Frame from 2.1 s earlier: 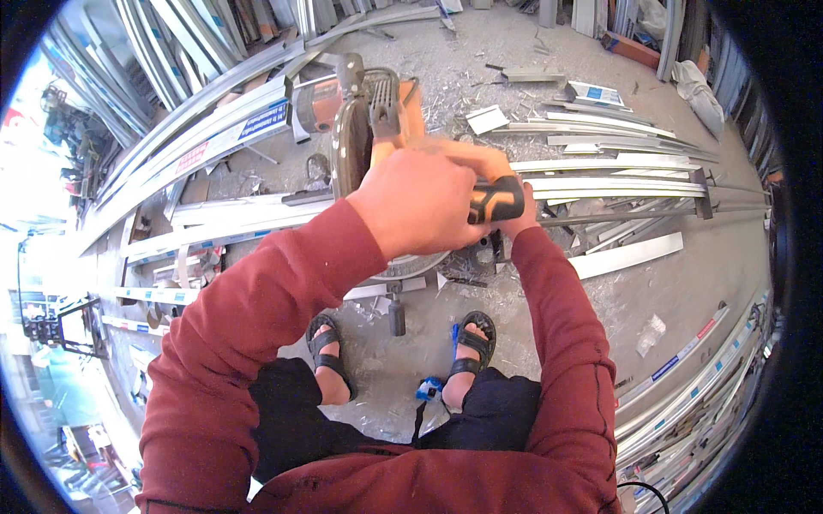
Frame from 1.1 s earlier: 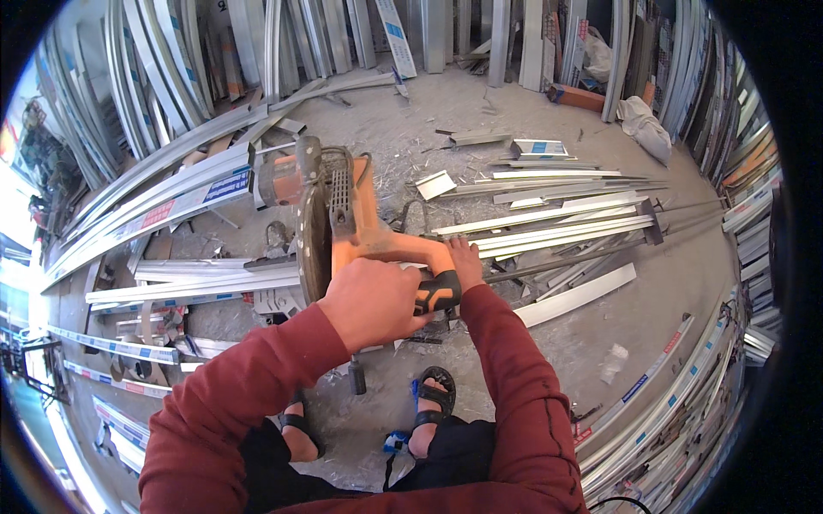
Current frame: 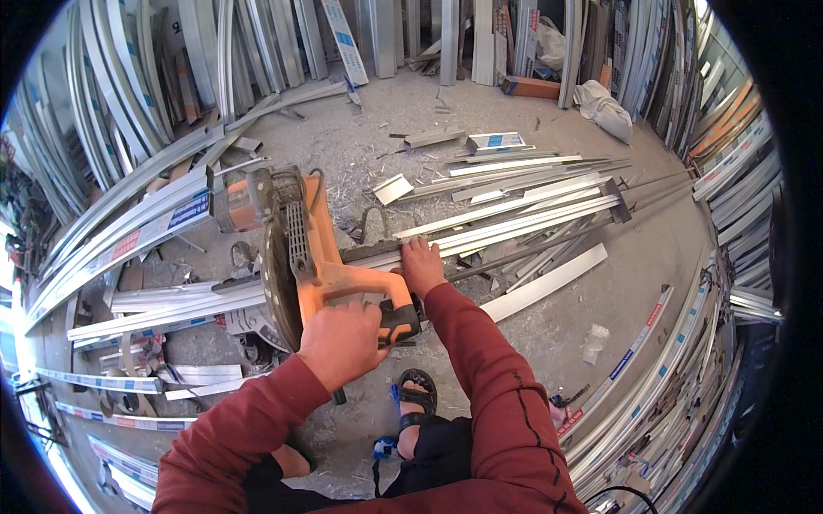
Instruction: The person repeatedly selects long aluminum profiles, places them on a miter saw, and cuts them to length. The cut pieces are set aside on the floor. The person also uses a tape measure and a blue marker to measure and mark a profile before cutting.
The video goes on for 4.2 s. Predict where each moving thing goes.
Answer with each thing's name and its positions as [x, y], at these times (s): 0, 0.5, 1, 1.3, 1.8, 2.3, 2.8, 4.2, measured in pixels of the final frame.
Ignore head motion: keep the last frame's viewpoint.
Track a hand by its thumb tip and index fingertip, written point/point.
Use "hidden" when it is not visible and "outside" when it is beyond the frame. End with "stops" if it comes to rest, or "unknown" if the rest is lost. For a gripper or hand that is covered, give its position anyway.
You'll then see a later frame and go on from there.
orange miter saw: [304, 254] [331, 251] [281, 207] [279, 185] stops
grooved aluminum profile: [495, 234] [496, 232] [469, 233] [477, 251] [424, 307] [375, 373] [432, 356] [437, 350]
grooved aluminum profile: [177, 312] [177, 312] [177, 312] [177, 312] [177, 312] [177, 312] [177, 312] [282, 384]
left hand: [385, 346]/[364, 327] [394, 350]/[386, 333] [317, 246]/[310, 244] [140, 321]/[138, 312] [214, 416]/[192, 387] [239, 433]/[228, 411] [315, 408]/[304, 383] [262, 339]/[272, 339]
right hand: [395, 272]/[407, 251] [409, 266]/[416, 247] [395, 263]/[399, 243] [424, 280]/[422, 261] [390, 351]/[371, 330] [374, 424]/[360, 395] [412, 378]/[411, 365] [450, 350]/[423, 339]

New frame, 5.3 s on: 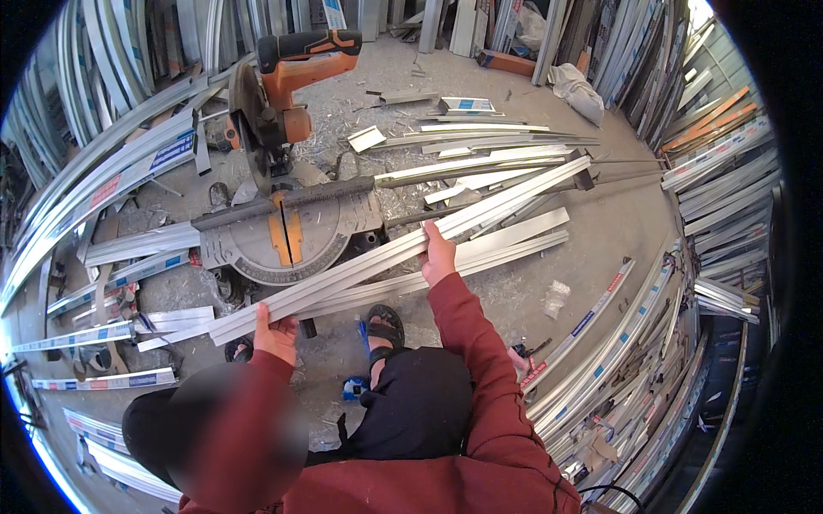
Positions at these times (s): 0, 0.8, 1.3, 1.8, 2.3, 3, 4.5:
grooved aluminum profile: [418, 242] [372, 193] [369, 191] [362, 188] [367, 190] [310, 305] [310, 305]
left hand: [260, 304]/[273, 304] [230, 252]/[228, 246] [240, 249]/[237, 242] [240, 250]/[232, 240] [241, 255]/[226, 243] [94, 284]/[101, 283] [96, 300]/[108, 300]
right hand: [429, 222]/[427, 229] [424, 179]/[420, 187] [420, 182]/[417, 190] [401, 200]/[416, 174] [401, 206]/[411, 181] [438, 183]/[448, 162] [438, 190]/[436, 185]

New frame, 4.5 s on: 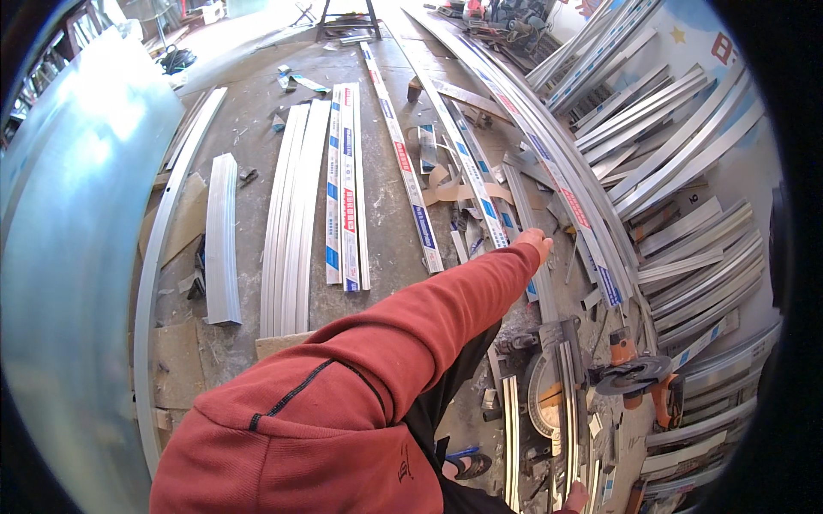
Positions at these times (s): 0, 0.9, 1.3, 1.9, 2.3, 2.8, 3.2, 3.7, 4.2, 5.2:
left hand: [549, 238]/[540, 245] [563, 244]/[552, 251] [545, 240]/[534, 246] [534, 237]/[521, 231] [546, 236]/[533, 246] [541, 247]/[538, 246] [542, 247]/[539, 248] stops

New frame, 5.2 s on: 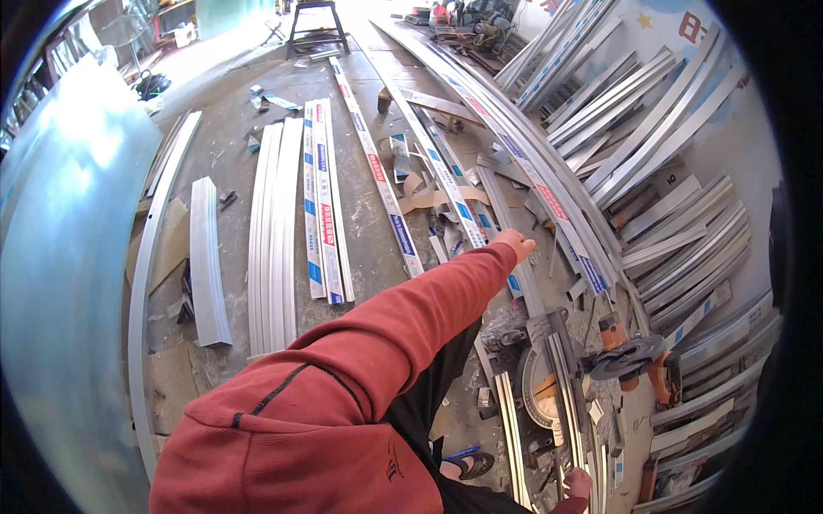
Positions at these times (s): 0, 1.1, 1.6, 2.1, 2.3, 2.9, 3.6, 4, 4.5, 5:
left hand: [533, 241]/[521, 250] [527, 241]/[525, 241] [532, 243]/[527, 242] [536, 241]/[524, 247] [539, 242]/[526, 248] [536, 245]/[521, 253] [548, 258]/[533, 263] [555, 264]/[537, 269] stops
right hand: [576, 469]/[573, 470] [575, 470]/[572, 472] [574, 471]/[572, 472] [575, 470]/[571, 473] [571, 476]/[568, 480] [569, 473]/[565, 478] [556, 489]/[557, 490] stops

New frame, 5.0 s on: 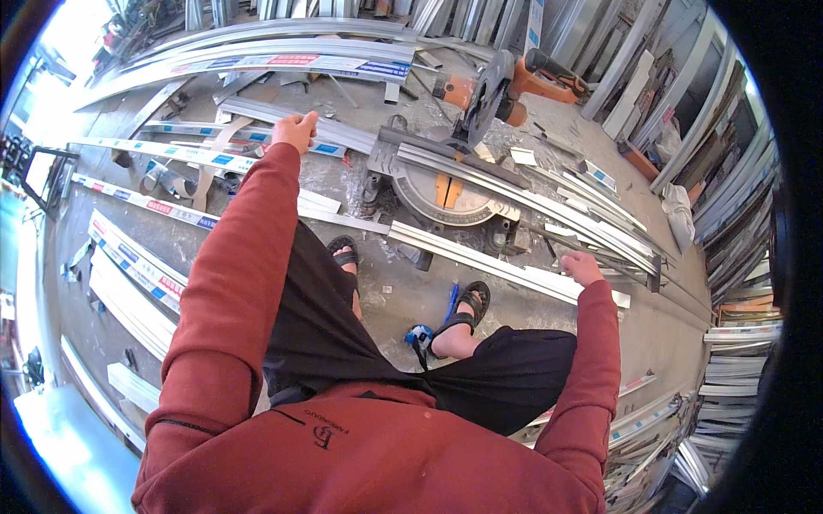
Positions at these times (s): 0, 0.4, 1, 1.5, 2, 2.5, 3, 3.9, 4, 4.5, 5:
orange miter saw: [499, 93] [499, 93] [499, 93] [499, 93] [499, 93] [498, 96] [490, 119] [490, 114] [492, 116] [480, 124] [484, 125]
grooved aluminum profile: [540, 203] [540, 203] [540, 203] [540, 203] [536, 206] [526, 205] [526, 205] [550, 215] stops
left hand: [317, 112]/[312, 131] [314, 113]/[310, 132] [315, 115]/[310, 132] [311, 109]/[309, 128] [467, 7]/[452, 15] [584, 99]/[556, 81] [561, 126]/[542, 106] [547, 173]/[544, 158] [547, 177]/[532, 162] [533, 191]/[521, 172] [532, 199]/[520, 180]
right hand: [563, 259]/[564, 258] [561, 255]/[562, 254] [561, 256]/[561, 254] [559, 251]/[561, 250] [525, 207]/[538, 198] [514, 199]/[526, 196] [515, 196]/[528, 193] [514, 198]/[523, 190] [517, 200]/[523, 191] [508, 199]/[517, 195] [507, 197]/[519, 196]

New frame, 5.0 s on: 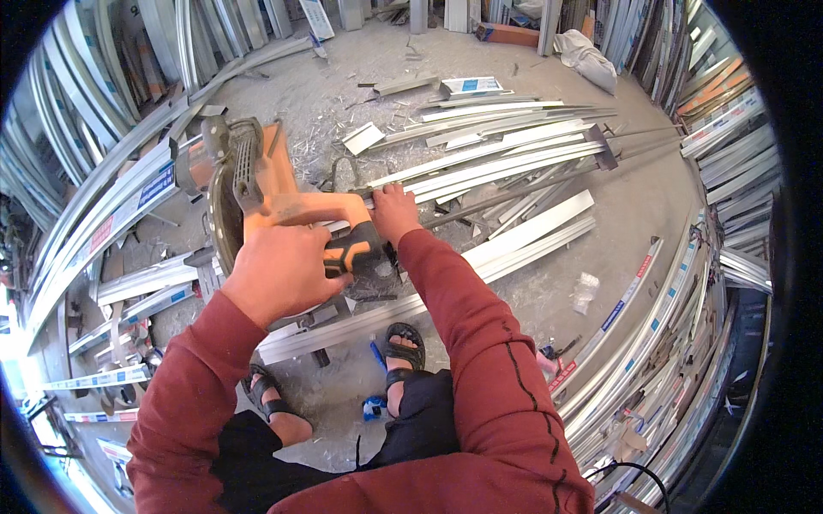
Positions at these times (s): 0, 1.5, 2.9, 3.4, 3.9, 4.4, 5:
orange miter saw: [252, 190] [266, 215] [240, 139] stops
grooved aluminum profile: [437, 189] [434, 188] [418, 195] [428, 206] [420, 197] stops
short aluminum offcut: hidden hidden [196, 298] [170, 351] [170, 351] [170, 351] hidden
left hand: [344, 275]/[316, 256] [352, 317]/[337, 292] [217, 320]/[202, 318] [240, 338]/[231, 332] [232, 340]/[227, 336] [228, 341]/[225, 339] [153, 316]/[150, 311]
right hand: [365, 214]/[380, 200] [366, 213]/[379, 196] [396, 214]/[395, 188] [397, 226]/[392, 199] [378, 217]/[388, 187] stops

